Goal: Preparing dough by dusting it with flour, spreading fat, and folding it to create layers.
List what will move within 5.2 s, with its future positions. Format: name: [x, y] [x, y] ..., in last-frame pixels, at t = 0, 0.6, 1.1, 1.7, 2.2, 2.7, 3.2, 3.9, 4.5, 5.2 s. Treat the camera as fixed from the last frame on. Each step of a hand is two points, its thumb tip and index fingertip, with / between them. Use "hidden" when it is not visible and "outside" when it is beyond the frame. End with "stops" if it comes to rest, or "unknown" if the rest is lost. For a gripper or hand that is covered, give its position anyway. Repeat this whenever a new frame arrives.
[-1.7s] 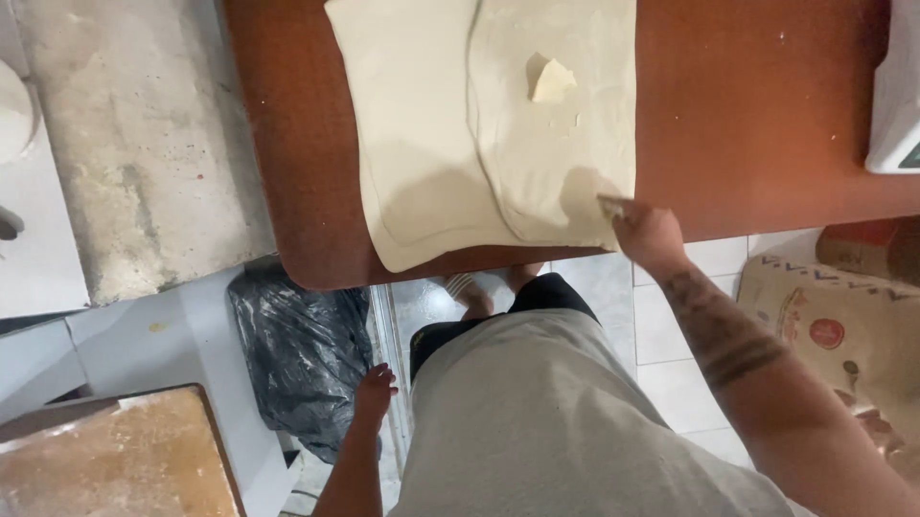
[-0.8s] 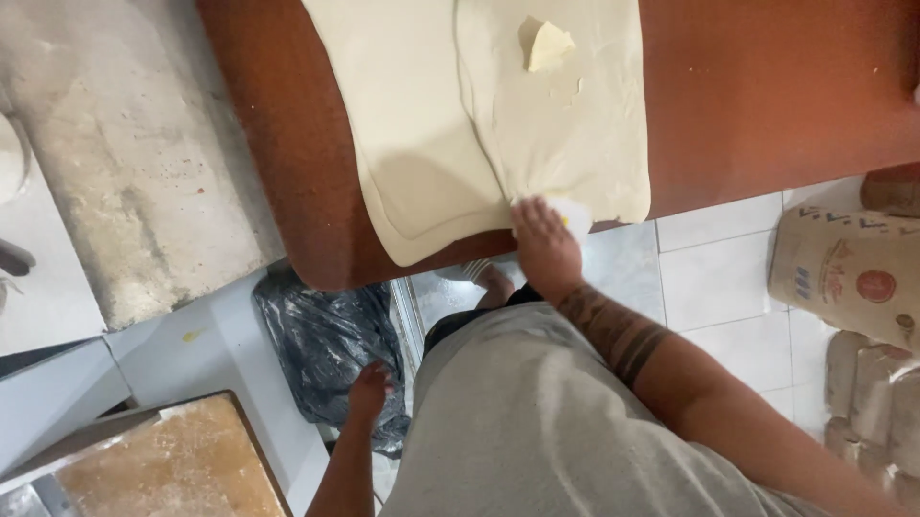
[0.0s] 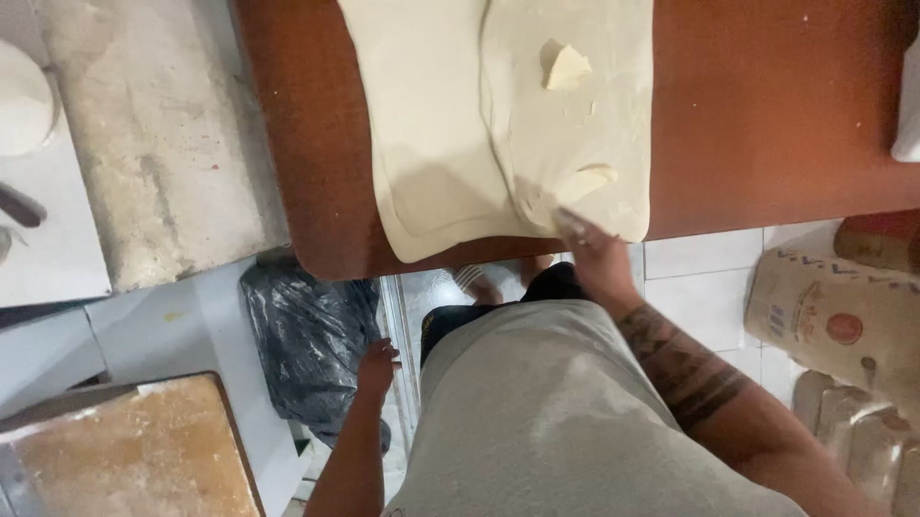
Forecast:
white plastic dough scraper: [575, 227] [631, 198] [537, 120] [509, 131] [548, 126] [543, 201] [561, 214] [593, 164] [606, 180] [638, 210]
left hand: [390, 339]/[399, 328] [444, 357]/[437, 349] [540, 373]/[530, 368] [566, 383]/[557, 374] [560, 359]/[550, 353] [559, 361]/[548, 357] [569, 368]/[556, 360] [562, 375]/[550, 367] [575, 425]/[565, 416] [574, 445]/[565, 436]
right hand: [559, 232]/[562, 214] [645, 199]/[624, 195] [531, 161]/[517, 163] [519, 143]/[509, 151] [560, 139]/[548, 136] [551, 187]/[546, 187] [572, 207]/[558, 207] [607, 181]/[593, 174] [613, 207]/[596, 201] [643, 253]/[615, 241]

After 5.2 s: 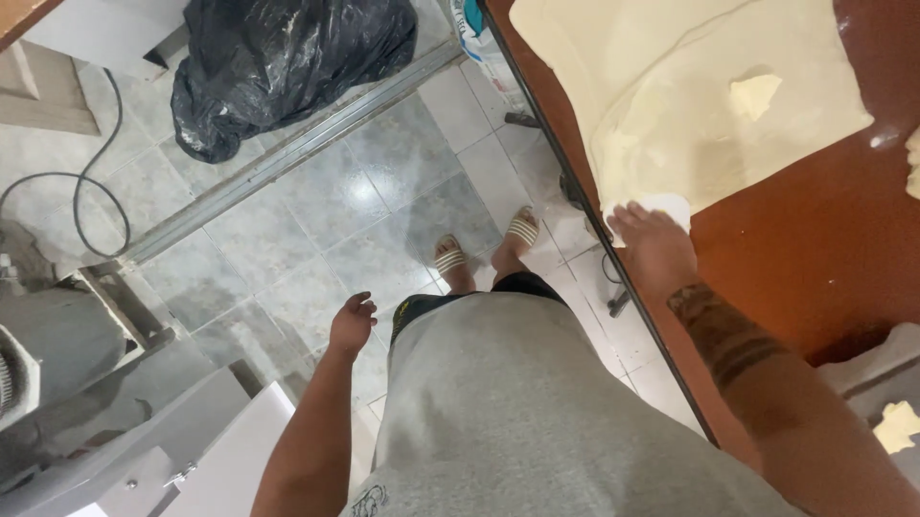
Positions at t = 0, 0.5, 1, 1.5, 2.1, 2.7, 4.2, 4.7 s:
white plastic dough scraper: [655, 215] [629, 134] [650, 166] [675, 246] [686, 182] [694, 114] [724, 111] [725, 89]
left hand: [370, 304]/[369, 296] [378, 312]/[372, 298] [382, 328]/[380, 316] [396, 269]/[396, 259] [411, 297]/[407, 287] [443, 296]/[436, 281] [441, 274]/[433, 265] [451, 262]/[443, 253]
right hand: [614, 244]/[611, 219] [633, 154]/[615, 142] [650, 184]/[627, 173] [671, 266]/[642, 247] [656, 213]/[637, 195] [662, 144]/[664, 151] [684, 143]/[677, 145] [686, 113]/[674, 93]

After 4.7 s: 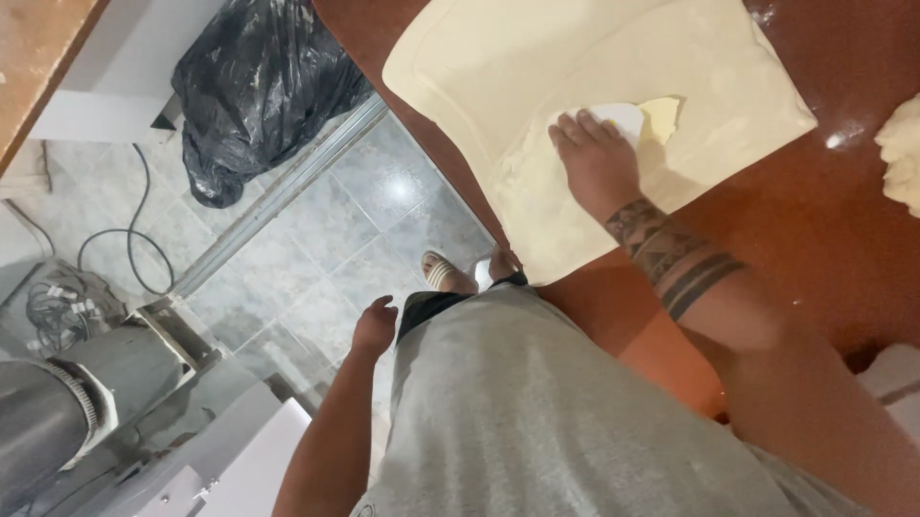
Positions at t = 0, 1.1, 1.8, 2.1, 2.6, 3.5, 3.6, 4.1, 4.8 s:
white plastic dough scraper: [607, 125] [699, 150] [608, 84] [621, 163] [693, 57] [625, 111] [712, 53] [568, 157] [645, 175]
pale yellow chunk of butter: [660, 118] [660, 118] [627, 128] [614, 132] hidden hidden hidden hidden hidden
left hand: [393, 307]/[390, 296] [394, 273]/[388, 261] outside outside stops
right hand: [570, 155]/[554, 136] [707, 154]/[716, 127] [594, 111]/[602, 93] [620, 163]/[628, 160] [691, 83]/[680, 69] [608, 107]/[610, 91] [687, 70]/[686, 45] [572, 158]/[576, 137] [629, 181]/[629, 163]

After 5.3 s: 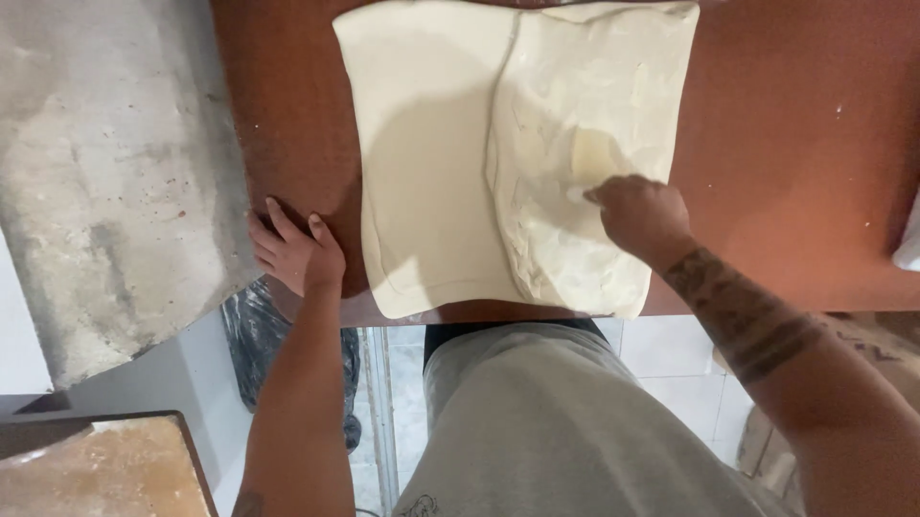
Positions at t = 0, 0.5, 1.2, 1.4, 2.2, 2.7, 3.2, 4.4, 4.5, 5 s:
white plastic dough scraper: [589, 194] [592, 176] [636, 171] [606, 132] [586, 241] [578, 189] [582, 106] [549, 202] [553, 123] [539, 259]
right hand: [606, 207]/[597, 194] [599, 187]/[593, 180] [631, 184]/[628, 171] [631, 135]/[611, 127] [605, 247]/[581, 233] [594, 205]/[589, 198] [588, 156]/[574, 139] [551, 215]/[540, 203] [556, 150]/[543, 135] [548, 270]/[537, 259]

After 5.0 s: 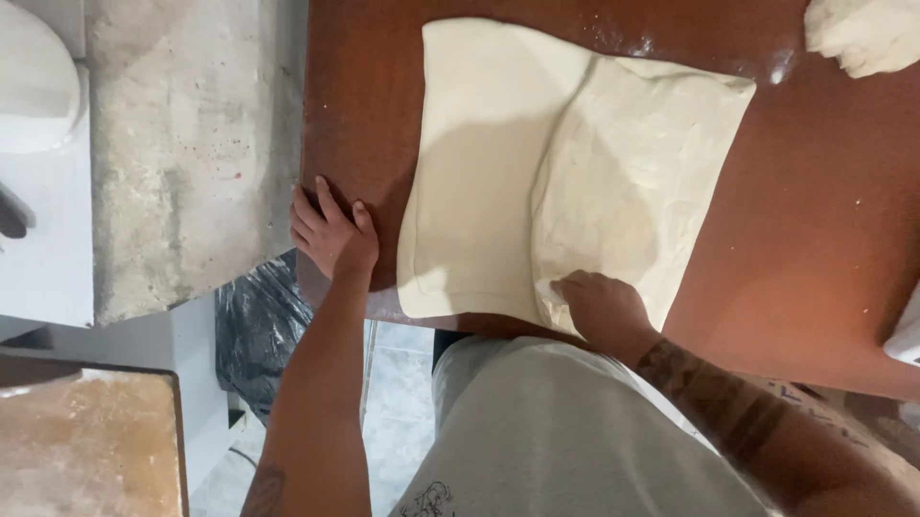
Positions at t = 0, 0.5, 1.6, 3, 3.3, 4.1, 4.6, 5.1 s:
white plastic dough scraper: [565, 287] [587, 96] [636, 141] [690, 246] [639, 173] [636, 242] [656, 212] [671, 228]
right hand: [573, 299]/[562, 287] [594, 130]/[591, 92] [619, 158]/[625, 123] [686, 267]/[669, 240] [656, 195]/[638, 178] [649, 254]/[635, 237] [657, 238]/[642, 219] [672, 237]/[662, 222]

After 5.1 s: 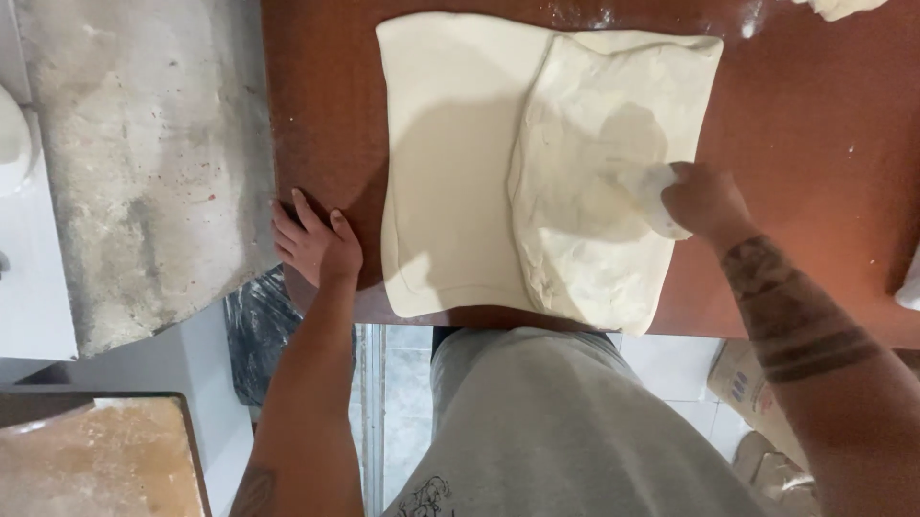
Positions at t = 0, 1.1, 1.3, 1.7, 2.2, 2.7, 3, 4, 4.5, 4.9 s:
white plastic dough scraper: [658, 198] [623, 230] [626, 196] [583, 169] [566, 183] [557, 198] [575, 129] [526, 168] [659, 77] [748, 81]
right hand: [660, 207]/[649, 193] [646, 235]/[642, 229] [639, 212]/[626, 193] [596, 192]/[573, 167] [571, 206]/[545, 189] [571, 206]/[573, 209] [582, 149]/[576, 147] [546, 187]/[532, 170] [661, 110]/[657, 84] [717, 97]/[699, 65]

